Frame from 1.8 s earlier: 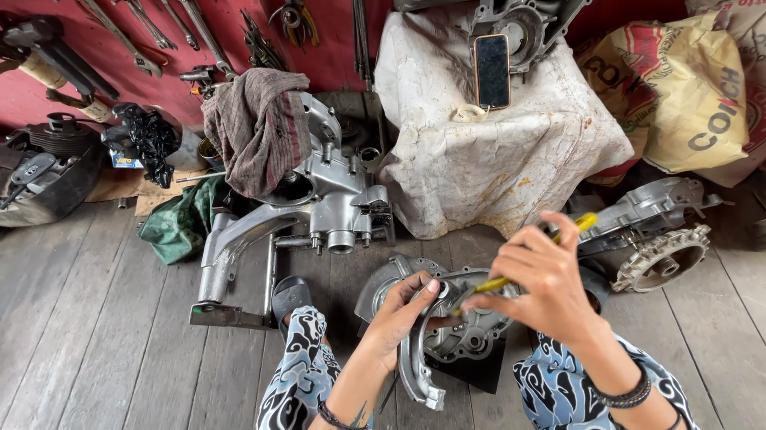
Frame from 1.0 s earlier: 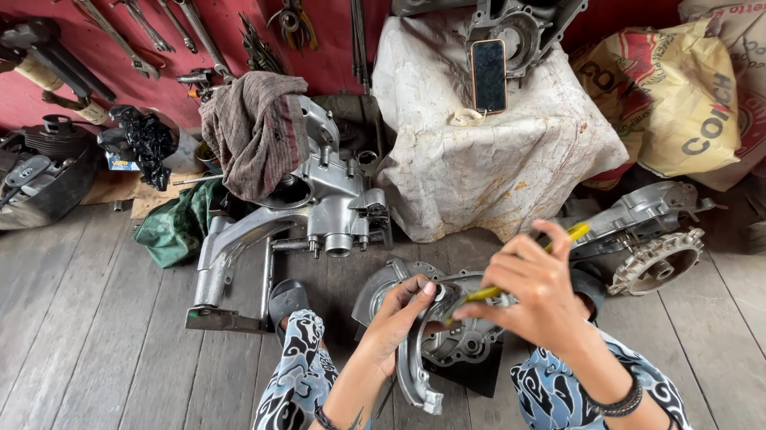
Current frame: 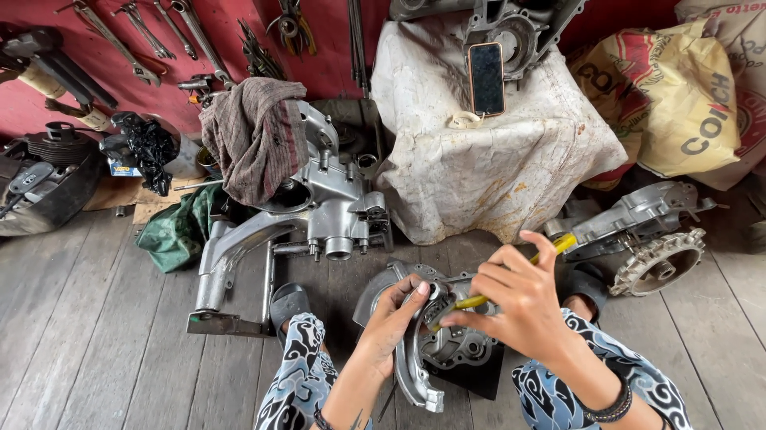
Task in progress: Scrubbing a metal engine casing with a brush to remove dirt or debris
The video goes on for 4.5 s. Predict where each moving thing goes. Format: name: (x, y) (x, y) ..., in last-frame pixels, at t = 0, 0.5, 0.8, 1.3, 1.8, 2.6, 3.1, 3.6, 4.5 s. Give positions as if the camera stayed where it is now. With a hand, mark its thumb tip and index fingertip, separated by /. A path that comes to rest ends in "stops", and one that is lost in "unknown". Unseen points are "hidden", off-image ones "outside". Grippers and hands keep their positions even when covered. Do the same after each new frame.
yellow-handled wire brush: (500, 285) (517, 270) (512, 273) (503, 280) (516, 270) (503, 283) (510, 280) (507, 292) (496, 282)
curved silver metal part: (410, 346) (408, 346) (406, 344) (407, 345) (407, 347) (409, 353) (403, 361) (403, 370) (412, 322)
left hand: (427, 285)/(429, 294) (423, 283)/(433, 290) (413, 280)/(422, 285) (420, 280)/(433, 292) (423, 279)/(433, 291) (431, 288)/(435, 297) (441, 306)/(441, 312) (450, 321)/(453, 320) (451, 315)/(421, 294)
right hand: (439, 319)/(474, 304) (453, 293)/(493, 283) (445, 298)/(480, 286) (443, 308)/(477, 293) (456, 298)/(491, 284) (454, 325)/(485, 304) (465, 326)/(487, 301) (472, 346)/(503, 317) (459, 306)/(491, 305)

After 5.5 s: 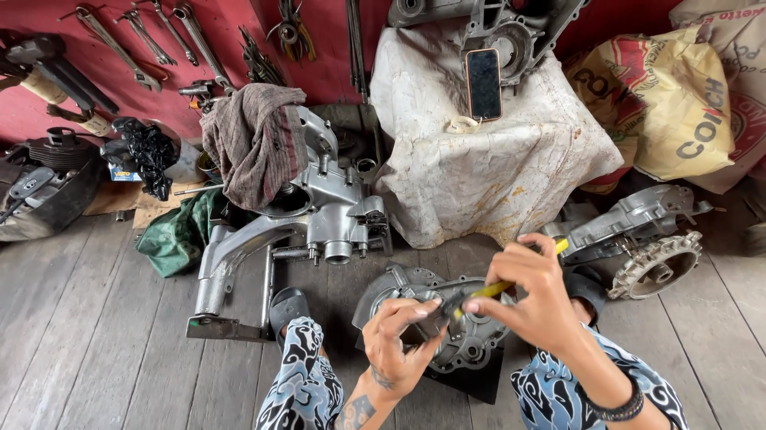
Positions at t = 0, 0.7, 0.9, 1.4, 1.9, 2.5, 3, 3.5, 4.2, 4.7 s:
yellow-handled wire brush: (506, 282) (503, 285) (502, 288) (520, 277) (525, 268) (531, 256) (532, 262) (534, 256) (541, 263) (535, 270)
curved silver metal part: (418, 331) (418, 332) (418, 332) (422, 327) (423, 325) (429, 359) (432, 343) (443, 355) (437, 353) (446, 347)
left hand: (445, 320)/(421, 307) (447, 320)/(422, 316) (451, 323)/(423, 317) (445, 316)/(432, 303) (442, 316)/(432, 305) (439, 307)/(442, 287) (433, 286)/(453, 302) (455, 313)/(467, 306) stops
right hand: (459, 310)/(497, 303) (458, 313)/(491, 308) (460, 324)/(497, 305) (460, 304)/(495, 296) (463, 292)/(507, 288) (483, 266)/(511, 270) (494, 276)/(502, 278) (496, 266)/(509, 281) (483, 268)/(496, 289) (477, 274)/(490, 290)

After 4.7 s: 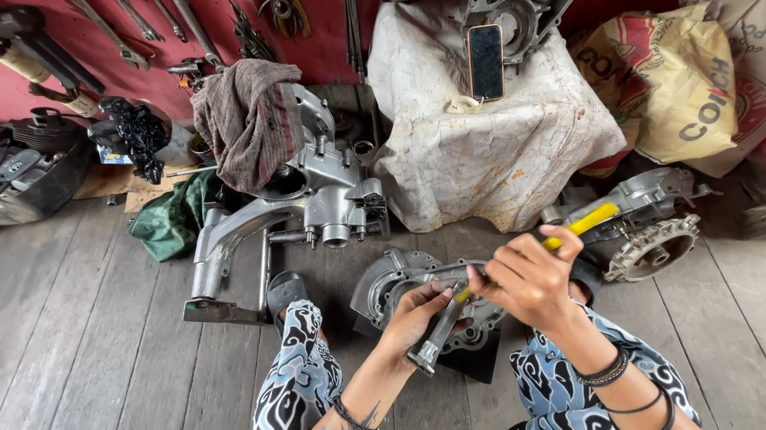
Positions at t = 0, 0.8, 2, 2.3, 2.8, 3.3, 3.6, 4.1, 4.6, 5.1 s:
yellow-handled wire brush: (535, 251) (540, 253) (533, 268) (519, 279) (493, 300) (490, 302) (491, 296) (486, 288) (490, 279) (521, 264)
curved silver metal part: (442, 327) (435, 336) (425, 359) (422, 370) (418, 370) (417, 362) (417, 359) (417, 358) (416, 353) (417, 347)
left hand: (450, 290)/(460, 291) (449, 292)/(458, 292) (462, 327)/(455, 316) (458, 345)/(465, 288) (456, 355)/(466, 283) (453, 347)/(458, 269) (455, 340)/(457, 268) (455, 341)/(453, 270) (453, 329)/(446, 270) (454, 316)/(444, 269)
right hand: (475, 255)/(488, 271) (479, 255)/(491, 273) (497, 281)/(516, 305) (489, 292)/(514, 312) (475, 312)/(498, 323) (474, 313)/(501, 320) (473, 304)/(500, 314) (460, 286)/(494, 309) (467, 271)/(497, 296) (481, 269)/(511, 291)

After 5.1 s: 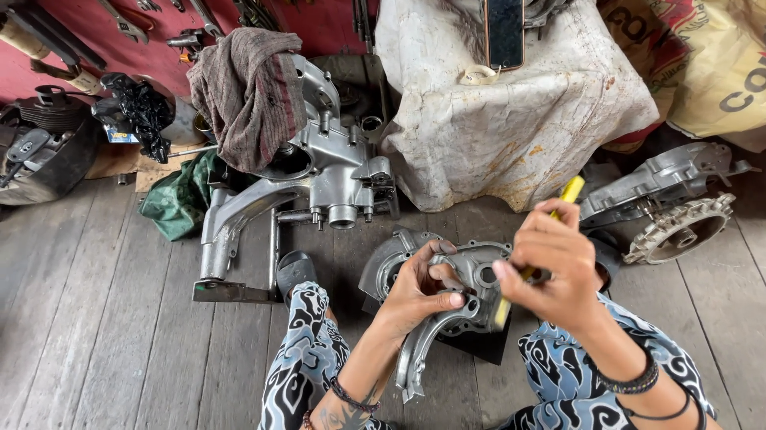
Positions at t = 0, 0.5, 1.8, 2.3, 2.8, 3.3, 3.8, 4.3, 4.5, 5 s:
yellow-handled wire brush: (536, 252) (544, 263) (560, 239) (544, 238) (535, 246) (568, 227) (544, 242) (542, 245) (562, 231) (536, 249)
curved silver metal part: (424, 334) (423, 332) (427, 322) stops
left hand: (463, 303)/(453, 253) (462, 293)/(450, 253) (460, 279)/(463, 260) (463, 272)/(466, 284) (454, 263)/(462, 276) (458, 267)/(460, 282) (455, 265)/(456, 285) (452, 267)/(455, 288) (454, 267)/(467, 275) (445, 258)/(460, 274)
right hand: (492, 258)/(525, 280) (486, 273)/(520, 298) (499, 241)/(517, 268) (486, 240)/(501, 270) (473, 250)/(490, 277) (509, 225)/(517, 251) (487, 239)/(500, 270) (488, 247)/(501, 276) (506, 230)/(522, 256) (475, 252)/(491, 273)

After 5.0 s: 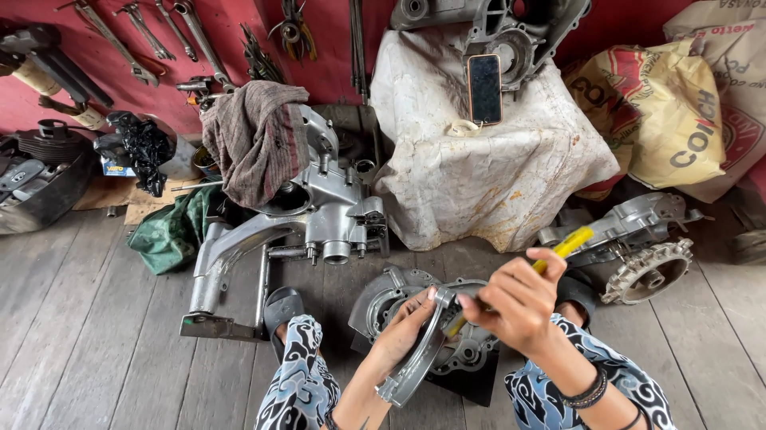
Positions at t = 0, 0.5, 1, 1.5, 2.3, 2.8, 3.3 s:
yellow-handled wire brush: (517, 282) (503, 262) (493, 272) (506, 260) (516, 257) (506, 269) (500, 279)
curved silver metal part: (423, 352) (427, 337) (424, 337) (420, 340) (420, 343) (417, 345) (416, 348)
left hand: (435, 293)/(448, 308) (427, 284)/(436, 276) (428, 281)/(439, 289) (424, 283)/(431, 295) (428, 285)/(434, 299) stops
right hand: (463, 284)/(477, 305) (439, 297)/(470, 279) (431, 319)/(463, 290) (445, 298)/(476, 277) (453, 296)/(483, 275) (447, 317)/(470, 291) (439, 329)/(467, 300)

